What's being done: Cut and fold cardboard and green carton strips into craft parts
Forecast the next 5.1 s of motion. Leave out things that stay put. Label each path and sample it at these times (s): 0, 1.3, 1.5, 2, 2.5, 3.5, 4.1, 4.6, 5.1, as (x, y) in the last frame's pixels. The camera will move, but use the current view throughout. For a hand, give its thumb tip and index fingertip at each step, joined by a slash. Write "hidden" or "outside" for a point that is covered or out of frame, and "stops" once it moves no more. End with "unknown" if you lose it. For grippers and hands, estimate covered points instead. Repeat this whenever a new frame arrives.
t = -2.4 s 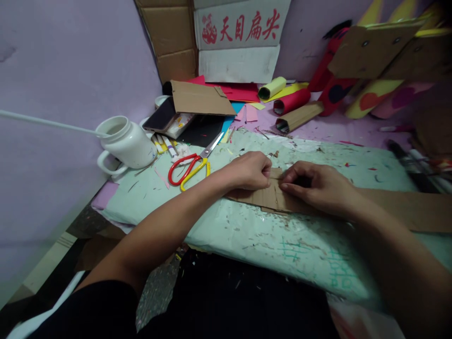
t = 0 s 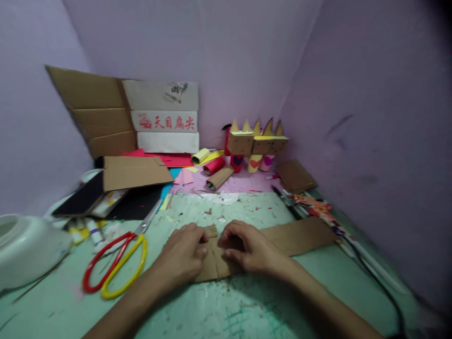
long brown cardboard strip: (275, 241) (250, 250) (245, 253) (232, 260) (227, 263) (228, 266) (232, 246) (234, 248) (235, 248)
colorful patterned hot glue gun: (316, 207) (359, 191) (291, 216) (245, 231) (231, 239) (228, 243) (237, 255) (236, 269) (234, 271)
left hand: (201, 248)/(204, 246) (194, 243)/(204, 242) (196, 249)/(203, 243) (194, 256)/(203, 242) (194, 256)/(202, 243) (195, 256)/(204, 242) (192, 259)/(203, 244) stops
right hand: (229, 250)/(223, 244) (348, 223)/(337, 227) (308, 247)/(295, 247) (243, 258)/(253, 264) (229, 258)/(244, 267) (227, 265)/(228, 262) (239, 276)/(231, 263) (240, 295)/(229, 279) (230, 297)/(225, 271)

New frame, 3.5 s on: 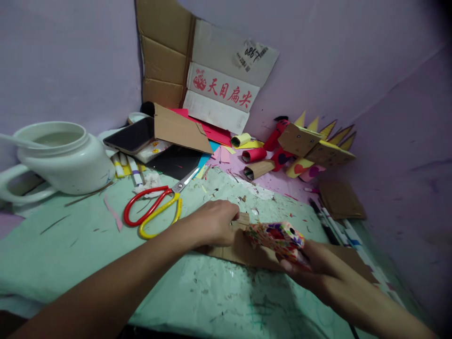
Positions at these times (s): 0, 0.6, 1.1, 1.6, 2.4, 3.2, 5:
long brown cardboard strip: (263, 257) (273, 241) (277, 244) (277, 244) (266, 256) (272, 255) (290, 256)
colorful patterned hot glue gun: (279, 237) (284, 253) (287, 267) (288, 269) (280, 238) (292, 235) (378, 225)
right hand: (276, 259)/(270, 255) (285, 274)/(269, 256) (290, 294)/(269, 271) (285, 293)/(265, 261) (276, 256)/(263, 248) (288, 259)/(275, 246) (379, 236)/(370, 237)

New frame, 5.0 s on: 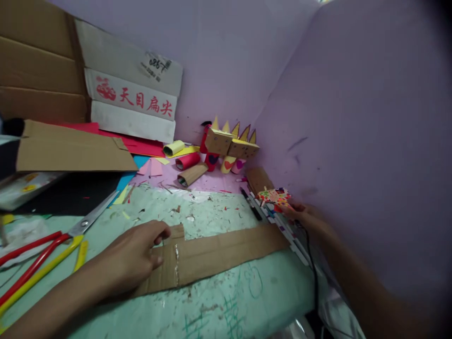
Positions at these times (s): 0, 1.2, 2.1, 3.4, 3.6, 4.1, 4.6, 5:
long brown cardboard strip: (222, 253) (206, 261) (238, 237) (239, 237) (241, 240) (244, 243) (240, 243) (238, 245)
colorful patterned hot glue gun: (275, 199) (267, 211) stops
left hand: (157, 256)/(167, 240) (151, 294)/(171, 258) (155, 277)/(174, 256) (156, 275)/(169, 260) (155, 279)/(169, 261) (155, 283)/(164, 268) (158, 284)/(165, 267) (157, 286)/(168, 259)
right hand: (277, 207)/(276, 209) (213, 285)/(212, 246) (198, 274)/(189, 258) (196, 270)/(189, 262) (194, 274)/(190, 263) stops

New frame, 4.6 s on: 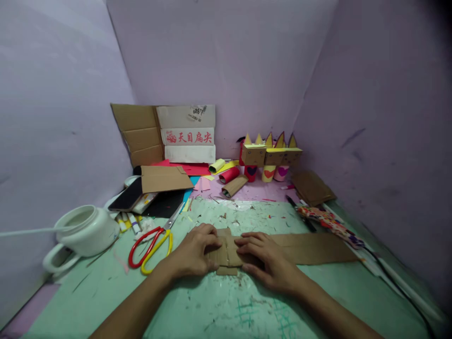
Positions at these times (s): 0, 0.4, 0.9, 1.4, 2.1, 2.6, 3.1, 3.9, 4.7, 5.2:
long brown cardboard strip: (285, 247) (283, 249) (287, 249) (289, 249) (281, 241) (279, 240) (274, 238) (281, 241) (280, 247) (283, 247)
left hand: (216, 267)/(220, 257) (216, 270)/(222, 252) (216, 269)/(222, 251) (216, 268)/(221, 252) (218, 265)/(226, 253) (217, 267)/(228, 250) (215, 259)/(222, 256) (218, 260)/(226, 251) (221, 262)/(226, 255) (223, 253)/(223, 255)
right hand: (243, 269)/(238, 256) (242, 268)/(238, 256) (242, 268)/(237, 255) (242, 268)/(237, 255) (243, 267)/(236, 254) (243, 270)/(234, 251) (247, 256)/(237, 254) (241, 265)/(238, 255) stops

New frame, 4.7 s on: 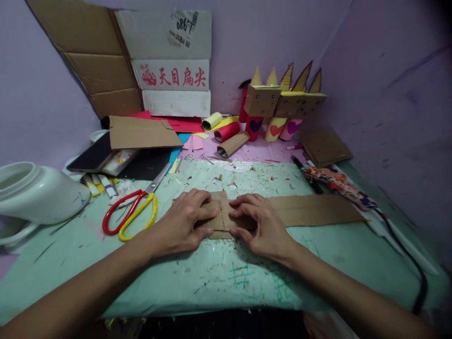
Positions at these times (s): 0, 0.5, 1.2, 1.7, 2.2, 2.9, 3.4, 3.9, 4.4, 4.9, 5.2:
left hand: (212, 227)/(219, 219) (215, 217)/(215, 219) (214, 218)/(216, 216) (213, 216)/(219, 218) (212, 217)/(219, 218) (165, 177)/(167, 174) (202, 205)/(210, 203) (210, 229)/(216, 205) (208, 226)/(218, 214) (213, 225)/(223, 215) (210, 225)/(223, 216)

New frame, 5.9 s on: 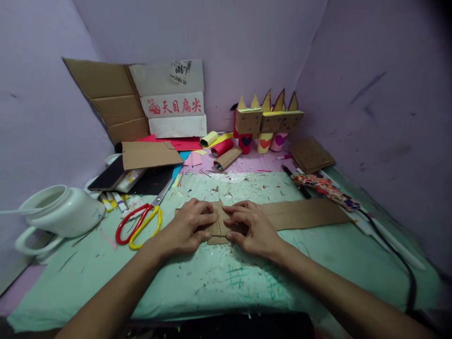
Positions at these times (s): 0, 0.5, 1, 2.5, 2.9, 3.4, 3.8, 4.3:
left hand: (210, 234)/(221, 224) (212, 237)/(213, 225) (211, 233)/(217, 223) (212, 214)/(206, 216) (213, 216)/(206, 215) (213, 214)/(205, 219) stops

